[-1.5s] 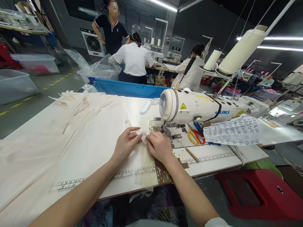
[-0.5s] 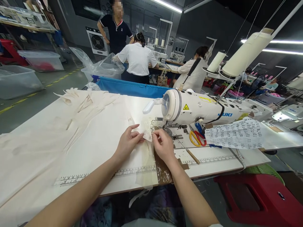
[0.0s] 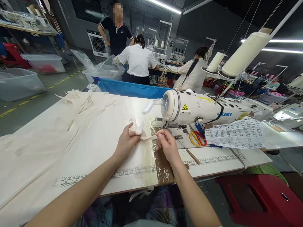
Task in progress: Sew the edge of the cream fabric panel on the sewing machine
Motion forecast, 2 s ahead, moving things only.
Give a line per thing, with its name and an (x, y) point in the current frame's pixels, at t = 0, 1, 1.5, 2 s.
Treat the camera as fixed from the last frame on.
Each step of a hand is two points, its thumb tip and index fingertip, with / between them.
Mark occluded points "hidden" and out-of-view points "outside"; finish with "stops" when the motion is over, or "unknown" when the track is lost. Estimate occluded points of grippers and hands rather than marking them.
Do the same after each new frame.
small cream fabric panel: (140, 131) (139, 139) (134, 130) hidden
left hand: (144, 134)/(135, 124) (139, 132)/(136, 137) (122, 125)/(118, 118) unknown
right hand: (156, 134)/(157, 137) (254, 166)/(255, 164) (130, 215)/(124, 217) outside

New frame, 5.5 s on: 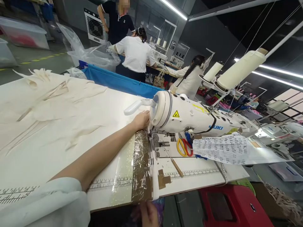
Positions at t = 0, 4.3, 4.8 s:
small silver bobbin with white thread: hidden (229, 114) (212, 109)
right hand: (141, 203)/(134, 206) (230, 123)/(229, 114) (214, 110)/(214, 115)

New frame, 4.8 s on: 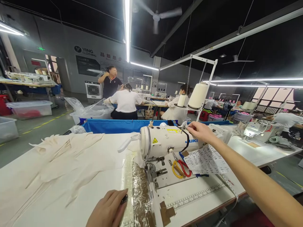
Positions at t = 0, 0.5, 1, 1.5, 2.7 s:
dark metal bobbin case: hidden (120, 191) (131, 194) (138, 200) (131, 199)
small silver bobbin with white thread: (186, 127) (168, 161) (153, 181) (138, 200) hidden
right hand: (187, 127)/(189, 130) (171, 159)/(168, 153) (133, 200)/(131, 189) (139, 190)/(140, 198) (135, 220)/outside

